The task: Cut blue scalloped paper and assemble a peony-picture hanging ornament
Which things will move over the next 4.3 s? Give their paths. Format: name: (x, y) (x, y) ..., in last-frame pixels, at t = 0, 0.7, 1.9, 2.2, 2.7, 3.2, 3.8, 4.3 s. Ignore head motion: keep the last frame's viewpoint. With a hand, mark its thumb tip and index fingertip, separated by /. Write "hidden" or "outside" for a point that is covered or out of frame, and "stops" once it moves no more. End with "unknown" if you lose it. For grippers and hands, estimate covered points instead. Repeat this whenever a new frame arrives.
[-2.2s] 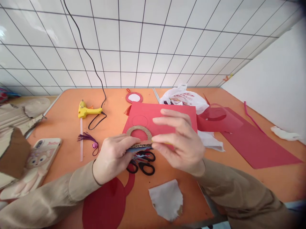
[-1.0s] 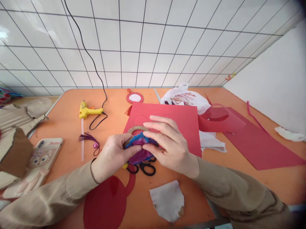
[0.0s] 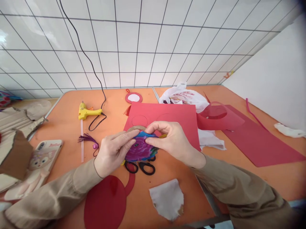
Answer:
blue scalloped peony picture: (141, 148) (145, 148) (144, 143) (140, 145) (141, 143) (140, 143) (99, 102) (124, 151)
cardboard disc with yellow loop and tassel: hidden (143, 142) hidden hidden hidden (140, 147) (102, 106) (125, 157)
left hand: (134, 138)/(142, 132) (133, 151)/(144, 138) (129, 144)/(145, 137) (132, 140)/(142, 132) (140, 141)/(141, 129) (138, 137)/(133, 119) (88, 105)/(84, 105) (118, 144)/(117, 139)
right hand: (145, 139)/(146, 136) (153, 143)/(151, 147) (148, 138)/(152, 141) (147, 135)/(146, 132) (144, 133)/(145, 129) (141, 131)/(139, 121) (143, 150)/(138, 151) unknown

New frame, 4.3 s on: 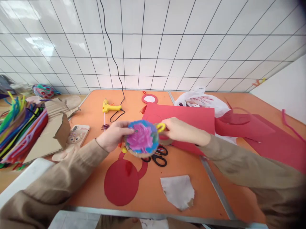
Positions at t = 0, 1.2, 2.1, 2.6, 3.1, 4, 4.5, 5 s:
blue scalloped peony picture: (142, 137) (151, 155) (143, 144) (134, 136) (135, 137) (146, 167) stops
cardboard disc with yellow loop and tassel: (142, 142) hidden (149, 137) (134, 128) (134, 125) (139, 111) stops
yellow hot glue gun: (109, 107) (103, 90) (184, 70) (192, 69) (158, 111) (169, 112) hidden hidden
left hand: (138, 131)/(136, 127) (149, 151)/(153, 137) (140, 140)/(146, 129) (132, 137)/(131, 129) (130, 118)/(132, 119) (143, 111)/(139, 105) stops

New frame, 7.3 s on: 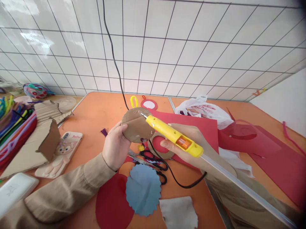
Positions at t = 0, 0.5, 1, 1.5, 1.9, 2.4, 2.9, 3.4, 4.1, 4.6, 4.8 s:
cardboard disc with yellow loop and tassel: (138, 125) (138, 123) (135, 119) (134, 117) (136, 117) (136, 117) (136, 118) (134, 115) stops
yellow hot glue gun: hidden (185, 134) (168, 147) (168, 147) (167, 147) (170, 145) (174, 144) stops
left hand: (129, 124)/(134, 114) (129, 117)/(138, 112) (124, 114)/(135, 107) (124, 111)/(134, 104) (123, 112)/(135, 104) (123, 113)/(134, 105) (123, 113)/(134, 105) (120, 111)/(131, 101) (120, 110)/(129, 99) stops

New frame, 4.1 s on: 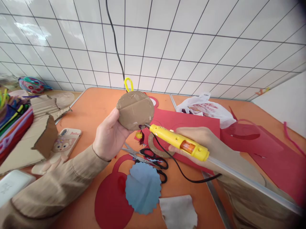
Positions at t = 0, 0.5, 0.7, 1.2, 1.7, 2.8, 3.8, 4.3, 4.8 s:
yellow hot glue gun: (179, 142) (179, 142) (179, 142) (176, 142) hidden (175, 143) (174, 144) (171, 140) (172, 140)

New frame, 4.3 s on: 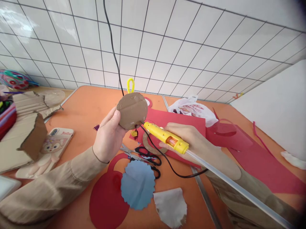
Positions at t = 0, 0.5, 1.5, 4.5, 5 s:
cardboard disc with yellow loop and tassel: (132, 111) (132, 111) (131, 110) (135, 114) (139, 120)
yellow hot glue gun: (165, 137) (166, 138) (164, 140) hidden (161, 144)
left hand: (121, 107)/(132, 97) (119, 107)/(131, 97) (120, 107)/(132, 97) (121, 108)/(132, 101) (129, 116)/(141, 111)

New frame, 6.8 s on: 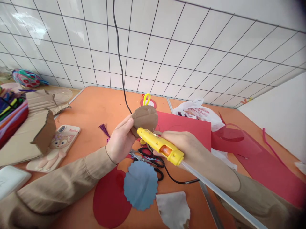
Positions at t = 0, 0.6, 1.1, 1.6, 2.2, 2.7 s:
yellow hot glue gun: (160, 146) (161, 145) (160, 148) (161, 145) (175, 138) (159, 147)
left hand: (134, 117)/(145, 111) (136, 117)/(145, 111) (135, 116)/(146, 111) (134, 115)/(145, 109) (129, 112)/(142, 106) (134, 115)/(145, 109)
right hand: (155, 148)/(165, 155) (159, 145)/(171, 155) (156, 145)/(172, 154) (155, 148)/(167, 153) (160, 144)/(169, 146) (157, 144)/(168, 154)

